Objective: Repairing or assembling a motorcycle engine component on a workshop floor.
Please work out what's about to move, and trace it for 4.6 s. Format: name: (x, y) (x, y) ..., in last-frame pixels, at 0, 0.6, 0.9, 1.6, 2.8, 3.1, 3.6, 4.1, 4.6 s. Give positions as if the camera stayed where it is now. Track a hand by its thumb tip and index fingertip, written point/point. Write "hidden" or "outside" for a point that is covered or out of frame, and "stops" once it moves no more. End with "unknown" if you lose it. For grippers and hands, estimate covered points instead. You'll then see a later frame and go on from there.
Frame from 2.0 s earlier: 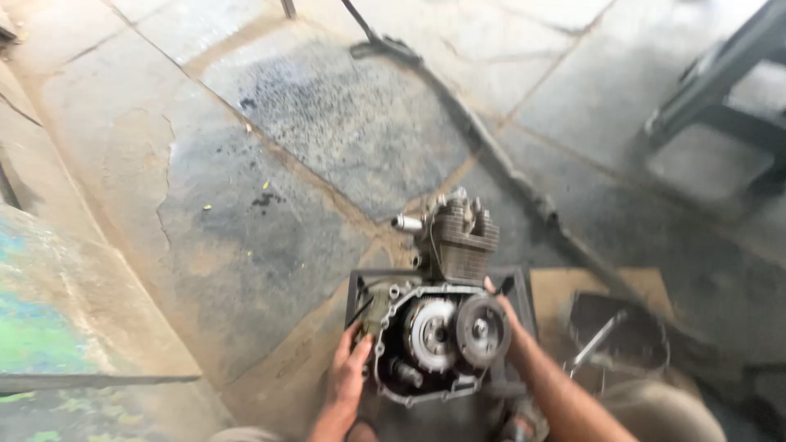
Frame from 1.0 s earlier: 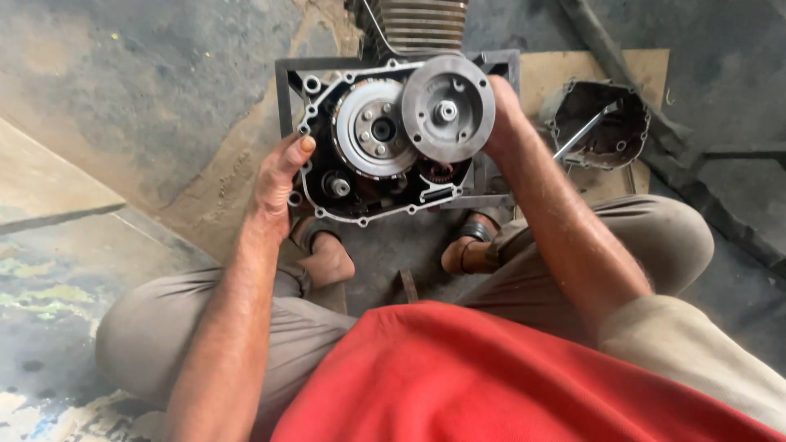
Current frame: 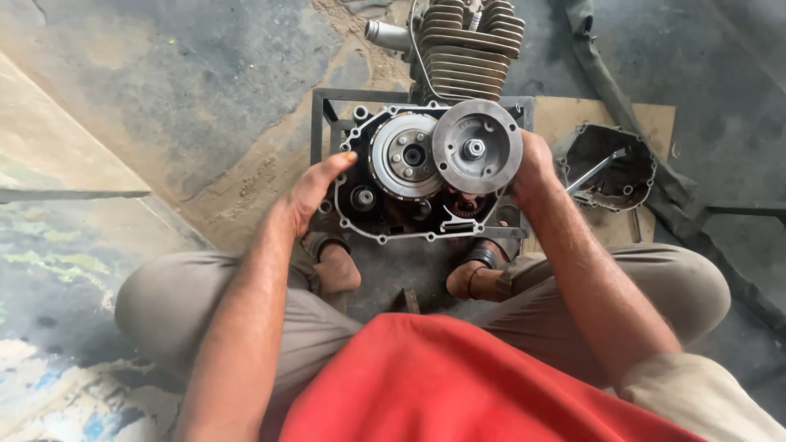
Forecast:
left hand: (349, 155)/(369, 168) (334, 121)/(321, 96) (393, 158)/(378, 106) (400, 224)/(389, 118) (381, 209)/(373, 134) (394, 209)/(382, 136) (410, 209)/(387, 137) (388, 166)/(361, 136) (440, 215)/(410, 163)
right hand: (505, 126)/(492, 132) (583, 69)/(564, 69) (515, 131)/(511, 119) (456, 143)/(480, 141) (485, 150)/(471, 133) (504, 134)/(495, 127) (544, 155)/(539, 123) unknown

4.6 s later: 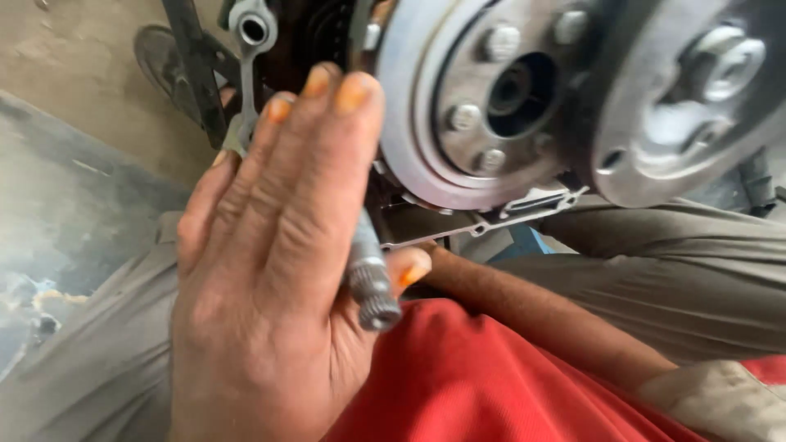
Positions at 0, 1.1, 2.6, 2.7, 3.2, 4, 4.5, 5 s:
left hand: (433, 242)/(349, 94) (218, 264)/outside (219, 98)/outside (254, 57)/outside (310, 79)/outside (258, 79)/outside (229, 56)/outside (232, 66)/outside
right hand: (400, 266)/(383, 254) outside unknown

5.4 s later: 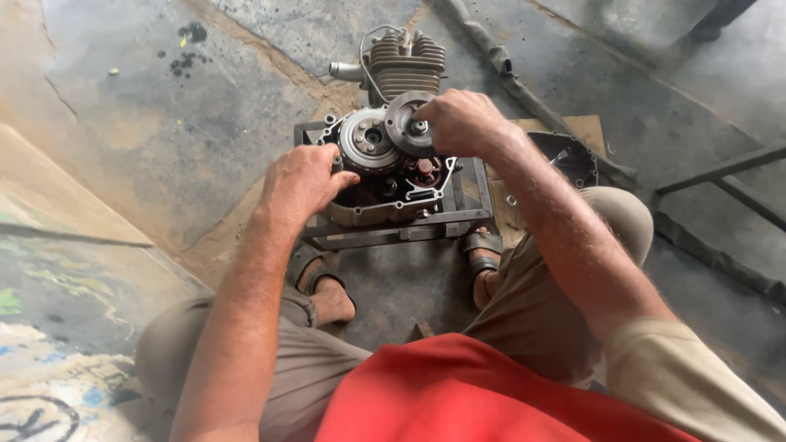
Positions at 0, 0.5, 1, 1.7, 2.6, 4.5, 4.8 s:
silver hex nut: (419, 126) hidden hidden (406, 152) stops
left hand: (357, 180)/(334, 164) (357, 183)/(335, 168) (375, 186)/(346, 124) (388, 185)/(360, 114) (430, 172)/(409, 97) (404, 199)/(359, 113) (416, 211)/(380, 123)
right hand: (440, 126)/(414, 122) (411, 126)/(427, 125) (412, 127)/(426, 122) (465, 149)/(447, 147) (453, 133)/(447, 126) (600, 195)/(606, 199) (529, 268)/(533, 276)

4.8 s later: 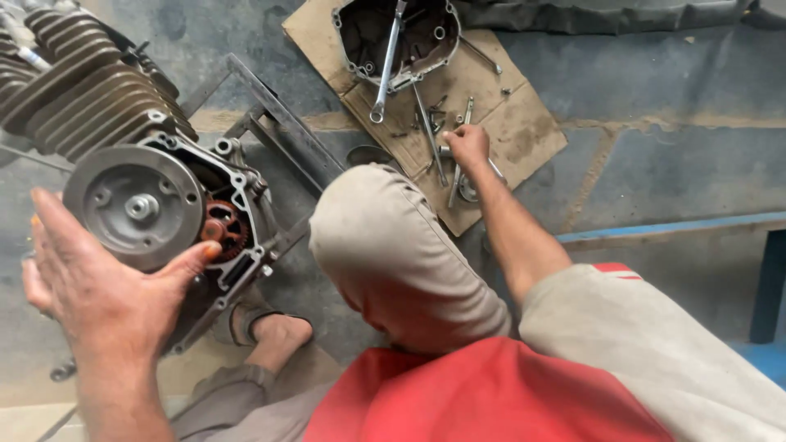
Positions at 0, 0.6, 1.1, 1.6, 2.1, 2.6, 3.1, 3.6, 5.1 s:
long silver ring spanner: (389, 59) (377, 55) hidden outside outside outside outside outside (199, 318)
silver hex nut: (141, 206) (141, 206) (141, 206) (141, 206) (141, 206) (96, 222) hidden hidden (116, 209)
left hand: (216, 252)/(31, 202) (219, 254)/(27, 205) (205, 263)/outside (208, 257)/outside (206, 272)/outside (196, 266)/outside (221, 263)/(12, 185) (219, 209)/(35, 144) (201, 230)/(10, 191)
right hand: (444, 132)/(452, 136) (395, 87)/(401, 84) outside (41, 183)/(110, 171) (101, 174)/(139, 145) (118, 195)/(177, 176) (145, 209)/(195, 190) (135, 194)/(203, 193) (132, 152)/(180, 119)

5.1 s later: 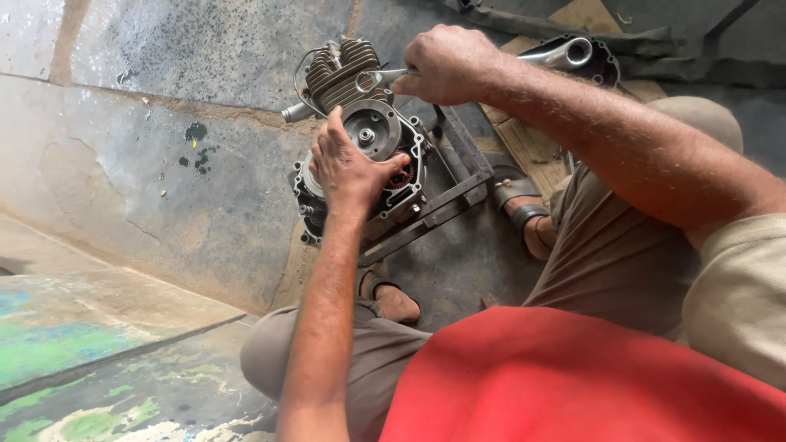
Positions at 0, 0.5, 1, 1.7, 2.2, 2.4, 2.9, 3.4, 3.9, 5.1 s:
long silver ring spanner: (473, 68) (492, 50) (492, 53) (454, 68) (407, 72) (432, 79) (462, 99) (463, 107) (444, 66) (455, 131)
left hand: (406, 161)/(334, 106) (399, 175)/(362, 74) (401, 151)/(347, 79) (405, 173)/(338, 82) (409, 170)/(342, 84) (411, 162)/(342, 83) (405, 158)/(352, 99) (410, 161)/(354, 103) (327, 139)/(270, 104) (328, 157)/(311, 140)
right hand: (397, 89)/(424, 78) (412, 68)/(436, 54) (412, 72)/(436, 60) (391, 96)/(412, 95) (379, 104)/(403, 94) (383, 108)/(412, 103) (384, 114)/(417, 117) (393, 139)/(416, 133) (407, 80)/(404, 87) (409, 137)/(410, 124)

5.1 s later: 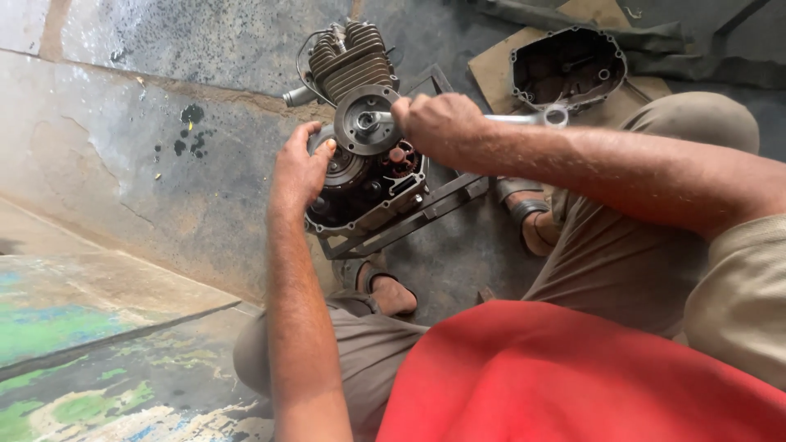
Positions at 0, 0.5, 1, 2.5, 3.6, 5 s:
long silver ring spanner: (464, 119) (469, 124) (472, 116) (508, 8) (669, 174) hidden
left hand: (334, 141)/(316, 123) (409, 150)/(328, 77) (413, 153)/(343, 59) (405, 153)/(342, 81) (326, 214)/(291, 190) (314, 134)/(292, 113)
right hand: (417, 124)/(419, 110) (416, 133)/(426, 116) (415, 132)/(425, 117) outside (669, 176)/(667, 171) unknown

